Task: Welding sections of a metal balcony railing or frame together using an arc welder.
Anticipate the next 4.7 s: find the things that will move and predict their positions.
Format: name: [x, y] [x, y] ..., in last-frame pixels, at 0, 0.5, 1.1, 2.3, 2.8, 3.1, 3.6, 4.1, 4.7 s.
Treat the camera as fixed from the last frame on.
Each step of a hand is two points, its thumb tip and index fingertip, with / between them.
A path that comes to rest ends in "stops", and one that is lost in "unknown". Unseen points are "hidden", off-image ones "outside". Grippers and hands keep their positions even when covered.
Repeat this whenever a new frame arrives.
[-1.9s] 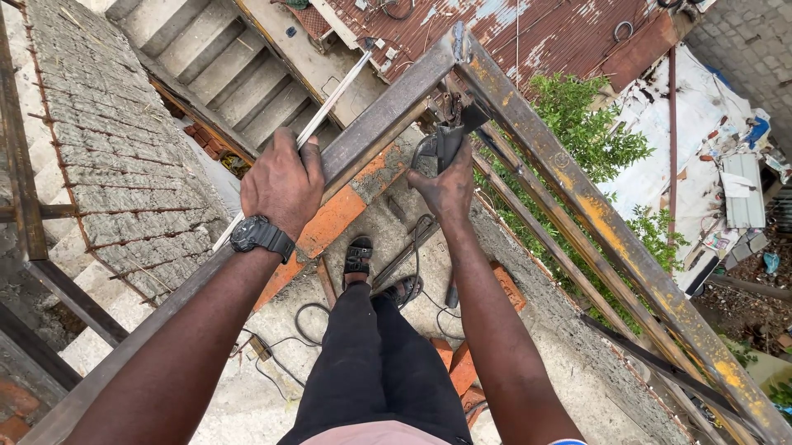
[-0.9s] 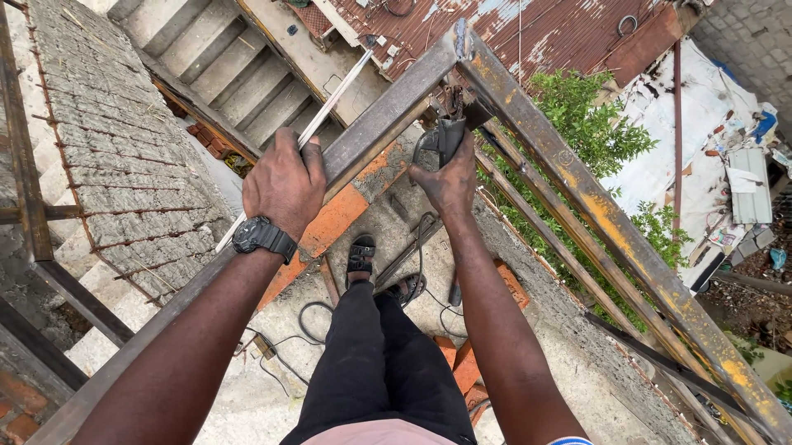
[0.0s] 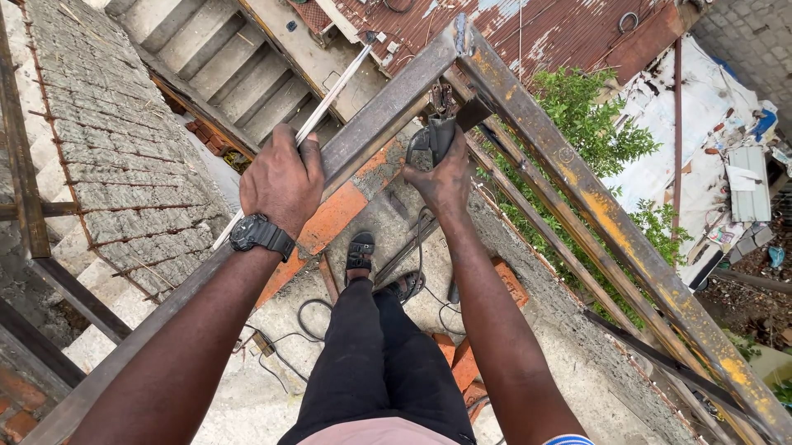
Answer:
black welding electrode holder: [441, 132] [450, 127] [452, 136] [437, 233] [451, 260] [440, 245] [429, 211] [443, 176] [444, 141]
bunch of white welding rods: [302, 133] [303, 133] [303, 132] [302, 131] [301, 136] [306, 127] [354, 75] stops
left hand: [311, 137]/[294, 143] [312, 136]/[293, 141] [312, 137]/[294, 145] [311, 135]/[295, 143] [311, 138]/[295, 149] [315, 131]/[303, 146] [370, 74]/[342, 87] [368, 73]/[349, 96] [370, 77]/[348, 94]
right hand: [404, 165]/[461, 124] [408, 159]/[472, 121] [410, 169]/[471, 132] [403, 260]/[456, 223] [423, 274]/[462, 249] [418, 265]/[460, 229] [396, 234]/[448, 196] [403, 197]/[464, 166] [405, 159]/[463, 132]

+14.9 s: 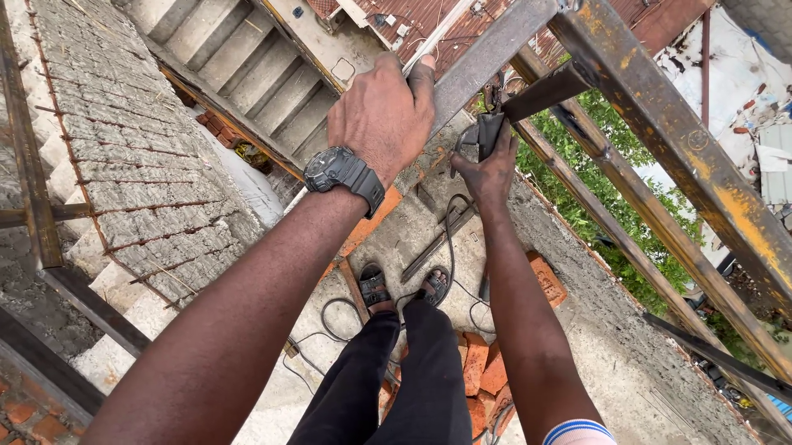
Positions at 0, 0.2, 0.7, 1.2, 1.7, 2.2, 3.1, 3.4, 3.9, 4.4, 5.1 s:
black welding electrode holder: [489, 130] [487, 130] [491, 136] [483, 126] [485, 123] [484, 123] [486, 126] [486, 125] [488, 125] [456, 225] [455, 255]
right hand: [449, 160]/[513, 118] [449, 160]/[510, 118] [451, 164]/[509, 123] [446, 158]/[505, 113] [447, 150]/[507, 114] [447, 147]/[506, 113] [450, 152]/[507, 118] [448, 150]/[507, 117] [448, 151]/[507, 121] [427, 244]/[475, 214] [425, 268]/[451, 255]

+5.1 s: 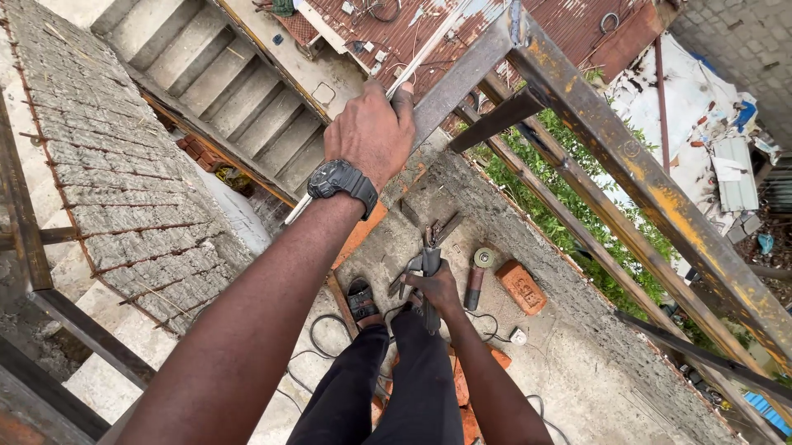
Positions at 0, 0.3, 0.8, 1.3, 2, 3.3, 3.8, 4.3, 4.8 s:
black welding electrode holder: [431, 265] [435, 280] [431, 269] [450, 172] [466, 163] [466, 160] [466, 159] [452, 200] [450, 223]
bunch of white welding rods: [391, 93] [389, 96] [385, 109] [391, 103] stops
right hand: [404, 278]/[427, 266] [432, 307]/[448, 277] [424, 291]/[426, 283] [433, 187]/[455, 174] [443, 165]/[466, 161] [440, 164]/[465, 157] [449, 160]/[462, 158] [441, 188]/[456, 180] [429, 194]/[448, 162]

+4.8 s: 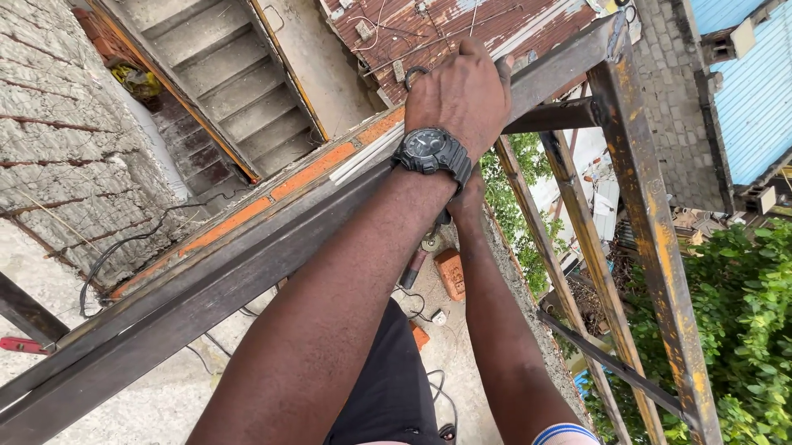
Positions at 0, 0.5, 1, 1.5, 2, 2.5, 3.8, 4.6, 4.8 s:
right hand: [434, 178]/[462, 153] [468, 153]/[459, 149] [460, 150]/[459, 148] [464, 146]/[460, 142] [470, 145]/[463, 140] [468, 144]/[462, 139] [455, 155]/[457, 146] [448, 165]/[453, 156] [436, 177]/[444, 162]

